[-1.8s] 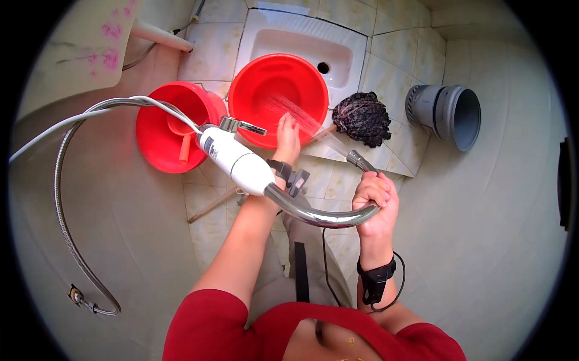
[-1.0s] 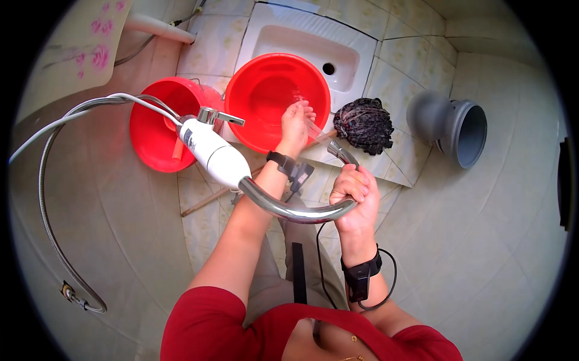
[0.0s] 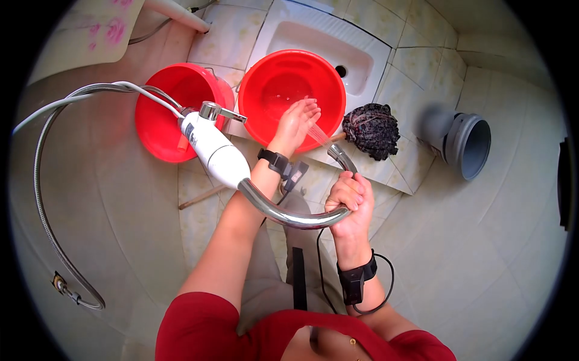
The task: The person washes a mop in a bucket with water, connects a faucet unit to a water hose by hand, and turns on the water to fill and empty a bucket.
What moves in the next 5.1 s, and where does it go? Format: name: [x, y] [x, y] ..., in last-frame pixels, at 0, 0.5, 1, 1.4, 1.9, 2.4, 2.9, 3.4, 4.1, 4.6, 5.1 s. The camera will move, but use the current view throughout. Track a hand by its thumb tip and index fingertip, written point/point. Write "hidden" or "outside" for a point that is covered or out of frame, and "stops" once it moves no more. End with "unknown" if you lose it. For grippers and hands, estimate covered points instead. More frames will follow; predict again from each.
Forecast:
white faucet unit with chrome spout: [216, 152] [214, 143] [220, 133] [226, 132] [225, 133] [220, 138] [194, 173] [199, 174] [189, 191] [185, 201] [190, 208]
red bucket with ladle: [176, 113] [176, 113] [176, 113] [182, 113] [181, 163] [185, 184] [188, 174] [188, 176] [197, 147] stops
left hand: [301, 102]/[311, 101] [290, 125]/[289, 113] [192, 148]/[197, 150] [195, 152]/[194, 146] [192, 203]/[193, 200] [198, 212]/[202, 209] [204, 219]/[205, 215] [198, 220]/[200, 217] [187, 193]/[199, 179] [183, 201]/[194, 186] [178, 191]/[202, 170]
right hand: [361, 173]/[356, 176] [358, 177]/[353, 180] [357, 180]/[352, 184] [357, 180]/[351, 184] [359, 180]/[353, 183] [369, 173]/[353, 184] [353, 168]/[345, 186] [347, 163]/[341, 179] [335, 182]/[327, 191] [331, 178]/[323, 186] [351, 201]/[345, 210]

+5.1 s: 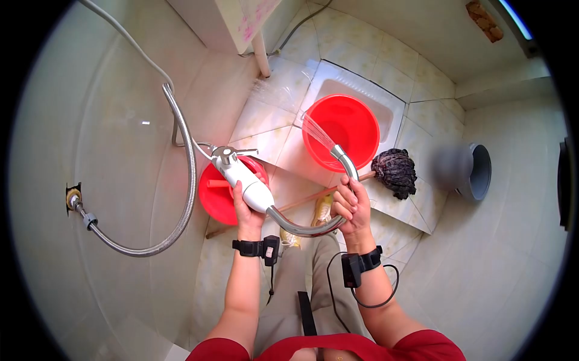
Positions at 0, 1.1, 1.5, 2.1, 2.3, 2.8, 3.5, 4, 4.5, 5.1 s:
white faucet unit with chrome spout: [248, 185] [252, 179] [250, 182] [241, 189] [240, 192] [247, 187] [262, 183] [253, 181] [258, 178] [267, 170]
left hand: [238, 181]/[256, 173] [252, 176]/[258, 177] [251, 175]/[253, 177] [242, 188]/[244, 187] [240, 191]/[244, 191] [246, 185]/[250, 186] [267, 181]/[269, 182] [253, 178]/[258, 179] [250, 173]/[262, 173] [260, 163]/[276, 163]
right hand: [354, 179]/[349, 181] [348, 205]/[344, 210] [338, 208]/[335, 213] [335, 204]/[332, 208] [333, 202]/[330, 206] [339, 207]/[336, 212] [343, 227]/[338, 230] [343, 207]/[338, 211] [355, 192]/[350, 196] [365, 200]/[359, 204]

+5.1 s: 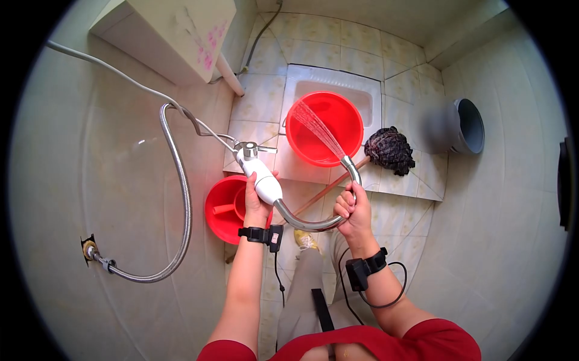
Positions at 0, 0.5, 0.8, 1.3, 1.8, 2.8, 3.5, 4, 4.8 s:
white faucet unit with chrome spout: [260, 178] [258, 180] [236, 194] [242, 79] [236, 76] [290, 53] [338, 23] [351, 39] [365, 36]
left hand: [253, 173]/[268, 170] [235, 183]/[265, 176] [244, 241]/[250, 237] [232, 268]/[234, 263] [229, 281]/[230, 275] [227, 267]/[229, 261] [230, 256]/[228, 251] [233, 254]/[229, 248] [230, 251]/[224, 243]
right hand: [356, 183]/[350, 187] [358, 178]/[353, 185] [337, 168]/[329, 180] [269, 1]/[272, 11] outside/[257, 5] outside outside outside outside

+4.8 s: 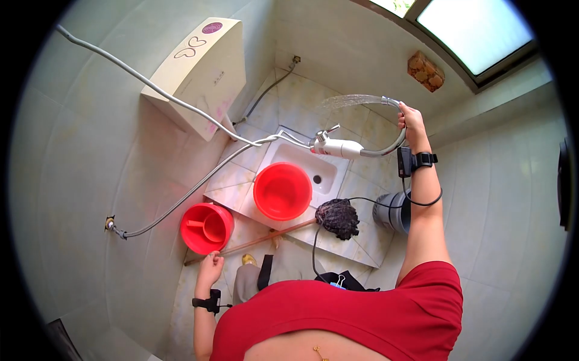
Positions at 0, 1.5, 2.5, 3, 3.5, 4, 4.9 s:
white faucet unit with chrome spout: [339, 148] [313, 95] [345, 119] [346, 137] [342, 180] [357, 223] [333, 227]
left hand: [222, 259]/[217, 254] [218, 275]/[212, 269] [220, 268]/[214, 261] [221, 275]/[216, 267] [220, 279]/[216, 270] [225, 281]/[223, 272] [226, 285]/[223, 276]
right hand: [400, 102]/[399, 109] [374, 61]/[371, 64] [418, 107]/[413, 106] [419, 127]/[414, 126] [414, 187]/[409, 185] [429, 247]/[425, 245] [407, 238]/[403, 235]

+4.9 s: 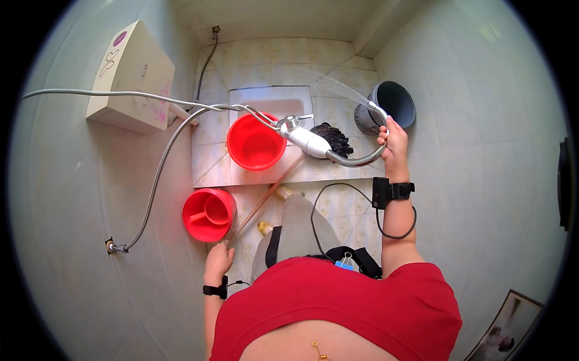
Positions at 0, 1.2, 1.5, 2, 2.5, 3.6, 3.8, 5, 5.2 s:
white faucet unit with chrome spout: [307, 140] [305, 148] [295, 148] [297, 149] [284, 138] [250, 134] [256, 144] [239, 159] [230, 162]
red bucket: [256, 141] [256, 141] [256, 141] [257, 139] [258, 142] [239, 202] [238, 211] [219, 232] [220, 233]
left hand: [232, 250]/[227, 243] [232, 245]/[227, 237] [246, 219]/[240, 213] [256, 161]/[258, 166] [252, 166]/[251, 165] [249, 234]/[247, 233] [244, 244]/[243, 242] [225, 264]/[224, 261] [225, 265]/[224, 261]
right hand: [389, 117]/[384, 117] [391, 133]/[387, 137] [382, 135]/[377, 139] [374, 130]/[372, 136] [358, 112]/[353, 115] [226, 64]/[229, 60] [226, 69]/[231, 64] [217, 96]/[225, 84] [191, 106]/[199, 91]

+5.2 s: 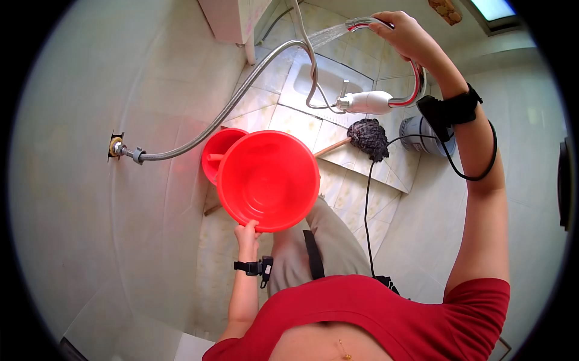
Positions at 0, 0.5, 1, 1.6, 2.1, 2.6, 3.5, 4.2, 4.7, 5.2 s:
white faucet unit with chrome spout: [366, 103] [319, 90] [327, 79] [344, 67] [349, 41] [348, 40] [344, 34] [336, 28] [354, 44] [390, 70]
red bucket: [268, 180] [261, 190] [259, 195] [278, 170] [293, 160] [294, 149] [293, 128] [271, 102] [274, 107] [278, 109]
left hand: [256, 220]/[254, 216] [257, 227]/[255, 221] [259, 233]/[258, 229] [272, 209]/[270, 205] [283, 200]/[282, 198] [284, 189]/[283, 188] [286, 162]/[284, 161] [269, 131]/[266, 131] [270, 130]/[268, 131] [297, 147]/[296, 145]
right hand: [370, 25]/[372, 19] [270, 43]/[269, 35] [269, 27]/[271, 24] [282, 14]/[286, 13] outside outside outside outside outside [365, 7]/[372, 12]

